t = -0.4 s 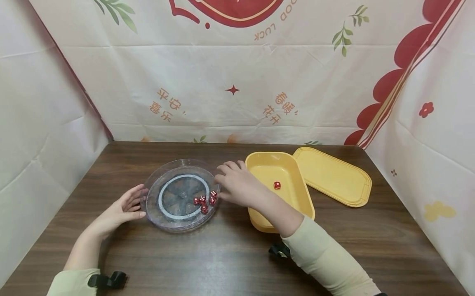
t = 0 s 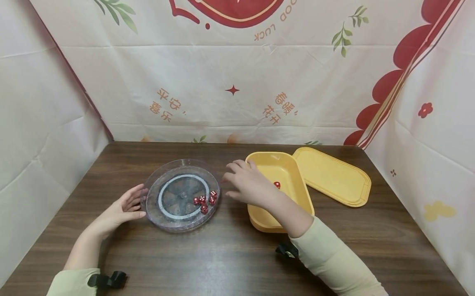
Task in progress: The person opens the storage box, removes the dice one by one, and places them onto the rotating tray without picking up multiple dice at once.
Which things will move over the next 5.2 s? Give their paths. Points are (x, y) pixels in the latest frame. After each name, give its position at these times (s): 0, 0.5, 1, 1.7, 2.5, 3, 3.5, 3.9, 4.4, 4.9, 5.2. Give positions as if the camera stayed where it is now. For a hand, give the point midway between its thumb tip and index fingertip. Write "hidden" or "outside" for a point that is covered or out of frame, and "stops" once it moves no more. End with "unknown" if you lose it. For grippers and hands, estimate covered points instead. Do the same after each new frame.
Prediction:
right hand: (233, 188) (246, 185) (256, 184) (269, 185) (278, 185) stops

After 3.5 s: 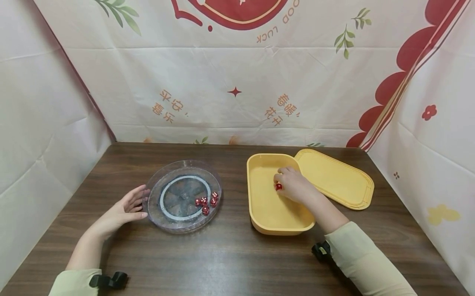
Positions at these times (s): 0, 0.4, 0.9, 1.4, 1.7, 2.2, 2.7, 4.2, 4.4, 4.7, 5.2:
red die: (279, 187) (279, 187) (279, 186) (278, 186) (277, 185) (276, 184) (271, 184) (233, 188) (227, 189) (217, 197) (203, 204)
right hand: (285, 189) (286, 189) (285, 190) (284, 189) (283, 188) (282, 187) (277, 187) (241, 189) (234, 191) (223, 196) (210, 204)

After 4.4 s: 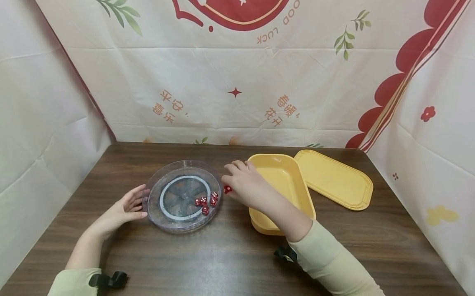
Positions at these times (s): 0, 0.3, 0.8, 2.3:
red die: (227, 189) (217, 196) (203, 203) (193, 212)
right hand: (234, 191) (223, 196) (210, 204) (202, 209)

